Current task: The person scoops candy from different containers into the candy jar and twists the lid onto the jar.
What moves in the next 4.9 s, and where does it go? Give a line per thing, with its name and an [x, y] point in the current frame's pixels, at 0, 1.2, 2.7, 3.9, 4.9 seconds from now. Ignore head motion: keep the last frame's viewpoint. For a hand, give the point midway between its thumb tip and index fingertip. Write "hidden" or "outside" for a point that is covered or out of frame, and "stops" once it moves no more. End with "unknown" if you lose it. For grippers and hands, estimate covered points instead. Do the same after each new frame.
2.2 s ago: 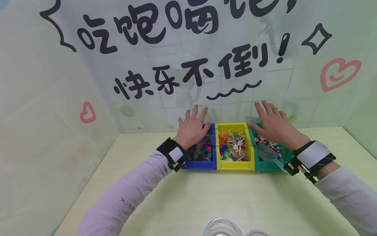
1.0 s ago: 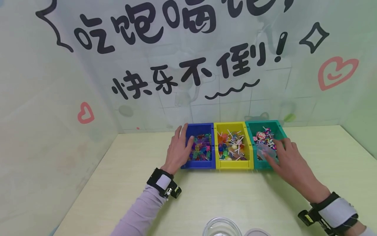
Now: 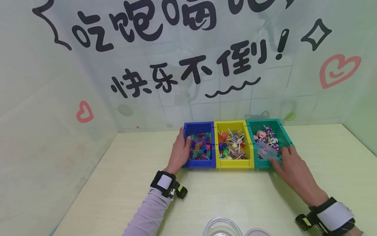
translucent plastic scoop: [268, 151] [269, 145] [283, 152] [273, 146] [271, 135]
right hand: [270, 156] [277, 151] [285, 149] [277, 144] [276, 133]

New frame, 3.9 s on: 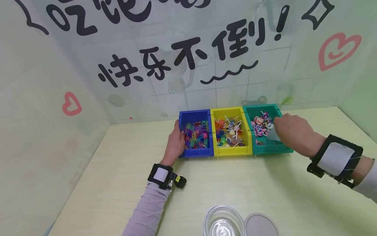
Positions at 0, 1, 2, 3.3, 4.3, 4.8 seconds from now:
translucent plastic scoop: [273, 133] [270, 122] [264, 129] [261, 125] stops
right hand: [276, 130] [274, 120] [265, 133] [254, 132] [256, 128] [259, 127]

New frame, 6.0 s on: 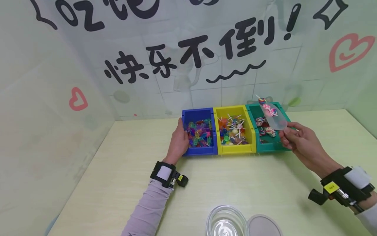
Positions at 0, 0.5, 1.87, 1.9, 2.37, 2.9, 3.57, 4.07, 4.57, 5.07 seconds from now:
translucent plastic scoop: [274, 117] [269, 126] [261, 200] [262, 202] [259, 223] [257, 226] [255, 226] [255, 226] [253, 223] [245, 189]
bunch of swirl lollipops: [269, 109] [273, 130] [266, 202] [266, 204] [264, 224] [257, 228] [253, 228] [227, 230] stops
left hand: [182, 124] [181, 124] [198, 172] [200, 175] [223, 214] [224, 218] [224, 219] [224, 219] [221, 211] [206, 170]
right hand: [277, 127] [277, 136] [280, 195] [280, 196] [275, 208] [270, 212] [263, 213] [256, 215] [257, 209] [258, 180]

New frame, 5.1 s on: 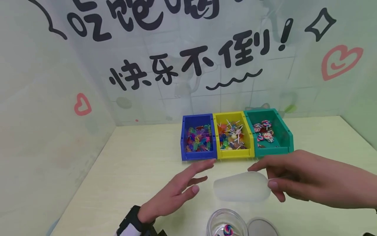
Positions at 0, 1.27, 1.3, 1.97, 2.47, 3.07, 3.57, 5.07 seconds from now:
translucent plastic scoop: [243, 187] [251, 142] [251, 142] hidden hidden [235, 141] [229, 139] [227, 133]
left hand: [206, 170] [189, 132] [188, 132] [188, 130] [182, 131] [182, 134] stops
right hand: [255, 178] [254, 141] [254, 142] [242, 142] unknown

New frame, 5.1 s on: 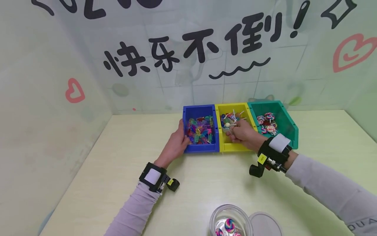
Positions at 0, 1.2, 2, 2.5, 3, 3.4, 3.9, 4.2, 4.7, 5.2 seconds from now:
translucent plastic scoop: [229, 126] [230, 123] [232, 123] [235, 124] [240, 124] [245, 123] [253, 136] [258, 151] [256, 204] [257, 223]
bunch of colorful ball lollipops: [228, 123] [230, 122] [231, 123] [234, 124] [240, 124] [246, 125] [254, 137] [259, 153] [256, 205] [256, 225]
left hand: [184, 126] [183, 126] [183, 127] [182, 125] [179, 123] [179, 126] [190, 137] [197, 153] [214, 186] [225, 211]
right hand: [226, 127] [232, 126] [235, 128] [238, 129] [245, 129] [253, 130] [268, 142] [276, 157] [275, 194] [275, 210]

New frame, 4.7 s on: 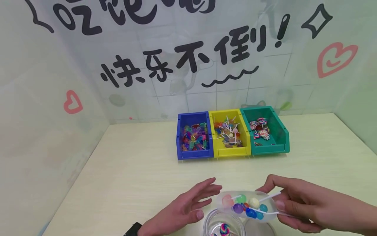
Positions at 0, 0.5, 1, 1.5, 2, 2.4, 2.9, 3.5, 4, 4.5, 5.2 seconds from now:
translucent plastic scoop: [247, 206] [248, 224] [246, 226] [250, 228] [254, 228] [255, 223] [232, 201] [211, 147] [207, 141] [205, 142] [202, 143]
bunch of colorful ball lollipops: [247, 206] [247, 226] [243, 229] [218, 229] stops
left hand: [207, 189] [219, 214] [220, 219] [219, 219] unknown
right hand: [265, 194] [265, 210] [262, 214] [262, 216] [264, 218] [260, 210] [241, 188] [216, 142] [207, 136] [198, 138] [198, 136]

